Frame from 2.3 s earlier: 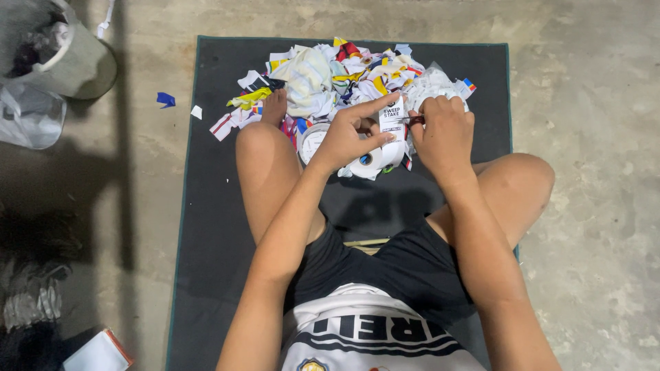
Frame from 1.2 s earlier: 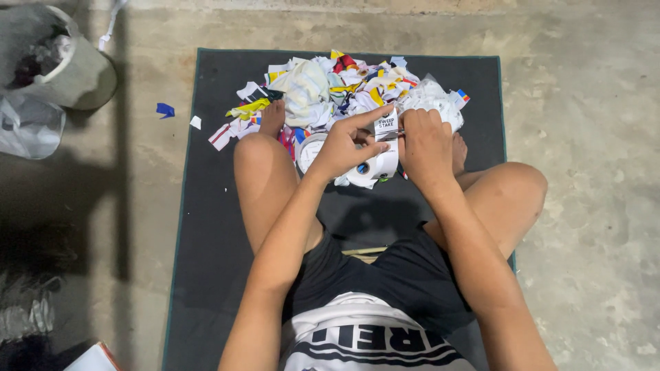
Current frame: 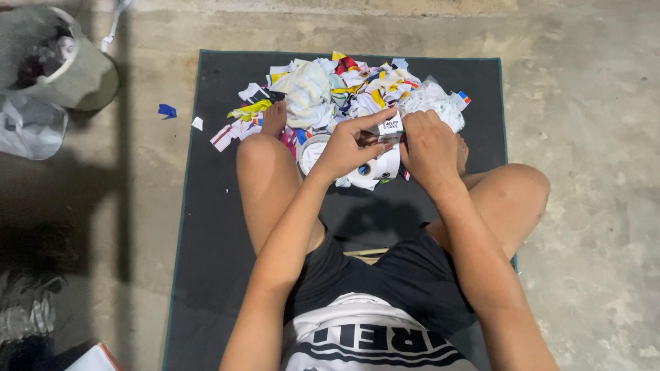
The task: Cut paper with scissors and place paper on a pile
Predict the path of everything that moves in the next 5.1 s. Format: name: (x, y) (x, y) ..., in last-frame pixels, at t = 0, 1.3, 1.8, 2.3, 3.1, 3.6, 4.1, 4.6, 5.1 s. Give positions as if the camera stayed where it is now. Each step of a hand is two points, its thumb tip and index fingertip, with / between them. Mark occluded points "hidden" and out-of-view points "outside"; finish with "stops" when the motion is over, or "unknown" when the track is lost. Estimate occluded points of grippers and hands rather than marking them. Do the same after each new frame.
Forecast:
red and green thread snips: (397, 138) (399, 140) (399, 139) (449, 111) (508, 98) (516, 94) (512, 87) (506, 75) (521, 86)
white printed label strip on a roll: (390, 146) (390, 147) (390, 148) (392, 147) (421, 122) (425, 118) (420, 103) (413, 92) (433, 98)
small white label piece: hidden hidden hidden hidden (353, 111) (313, 137) (316, 148) (324, 153) (324, 153)
left hand: (383, 146)/(390, 114) (386, 147)/(392, 112) (386, 147)/(391, 113) (386, 147)/(391, 111) (357, 116)/(352, 92) (315, 141)/(313, 136) (310, 151)/(316, 145) (320, 110)/(317, 101) (405, 142)/(411, 123)
right hand: (406, 139)/(407, 128) (404, 139)/(407, 132) (404, 140)/(407, 132) (419, 111)/(419, 108) (469, 88)/(469, 94) (476, 83)/(477, 89) (471, 78)/(469, 82) (464, 71)/(463, 75) (485, 69)/(482, 72)

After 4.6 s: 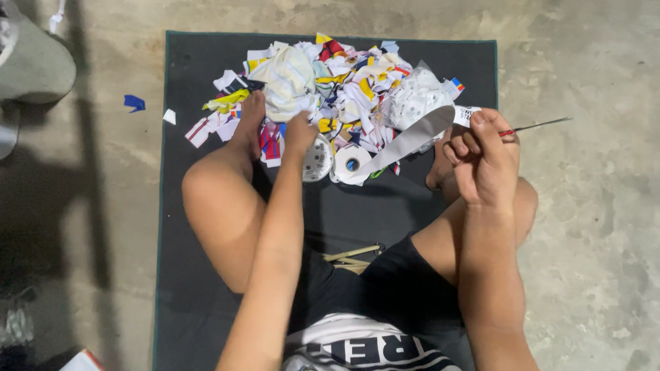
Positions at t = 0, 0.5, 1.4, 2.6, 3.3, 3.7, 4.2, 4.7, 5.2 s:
red and green thread snips: (526, 128) (542, 139) (612, 188) (621, 145) outside (631, 174) (584, 159) (543, 145) (467, 153)
white printed label strip on a roll: (416, 135) (438, 133) (514, 170) (478, 155) (507, 148) (516, 173) (518, 154) (468, 146) (389, 174)
left hand: (313, 124)/(310, 113) (405, 173)/(411, 151) (421, 167)/(401, 165) (410, 187)/(403, 182) (378, 168)/(387, 164) (375, 204)/(378, 195) (353, 151)/(355, 143) (347, 154)/(365, 132) (392, 141)/(396, 90)
right hand: (476, 117)/(474, 120) (500, 114)/(497, 116) (603, 141)/(648, 131) (575, 121)/(563, 133) (657, 155)/(644, 150) outside outside (530, 135)/(528, 131) (441, 173)/(459, 128)

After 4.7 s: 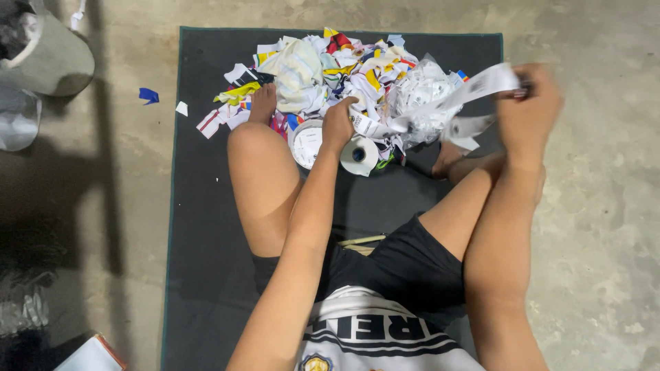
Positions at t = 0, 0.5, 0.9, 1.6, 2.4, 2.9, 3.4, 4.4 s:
red and green thread snips: (522, 89) (451, 100) (418, 102) (418, 110) (417, 115) (453, 82) (466, 76) (443, 129)
white printed label strip on a roll: (454, 101) (378, 128) (391, 132) (381, 133) (372, 129) (384, 129) (399, 112) (376, 140)
left hand: (340, 121)/(357, 99) (381, 96)/(382, 43) (389, 111)/(402, 57) (374, 132)/(377, 124) (379, 117)/(384, 113) (396, 106)/(402, 95) (405, 120)/(397, 117) (354, 103)/(348, 113)
right hand: (509, 80)/(507, 76) (427, 121)/(443, 79) (400, 106)/(409, 83) (390, 119)/(395, 93) (391, 134)/(390, 122) (412, 90)/(413, 94) (429, 77)/(429, 84) (409, 157)/(385, 141)

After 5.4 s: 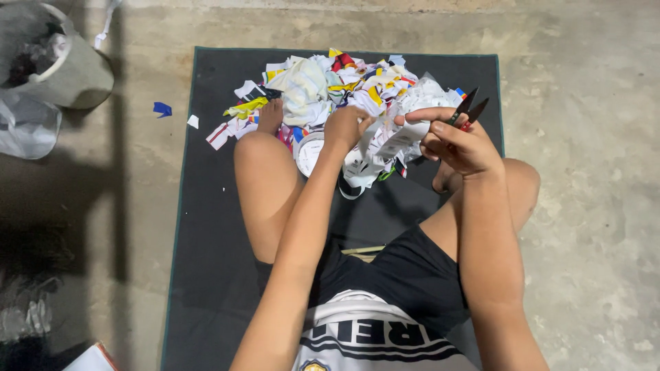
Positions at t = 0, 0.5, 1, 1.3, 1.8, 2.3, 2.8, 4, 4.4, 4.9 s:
red and green thread snips: (465, 113) (521, 130) (486, 105) (458, 112) (427, 143) (428, 149) (433, 112) (412, 130) stops
white printed label strip on a roll: (392, 140) (413, 147) (420, 133) (407, 138) (389, 124) (377, 125) (379, 126) (390, 137) stops
left hand: (370, 119)/(369, 122) (351, 163)/(351, 162) (392, 104)/(417, 97) (381, 103)/(406, 94) (375, 101)/(381, 83) (373, 115)/(366, 81) (383, 134)/(379, 79) (392, 148)/(401, 94) stops
right hand: (433, 126)/(409, 115) (502, 141)/(463, 118) (447, 109)/(429, 97) (421, 122)/(404, 109) (399, 165)/(382, 147) (405, 173)/(392, 154) (441, 120)/(426, 109) (424, 110)/(422, 139) stops

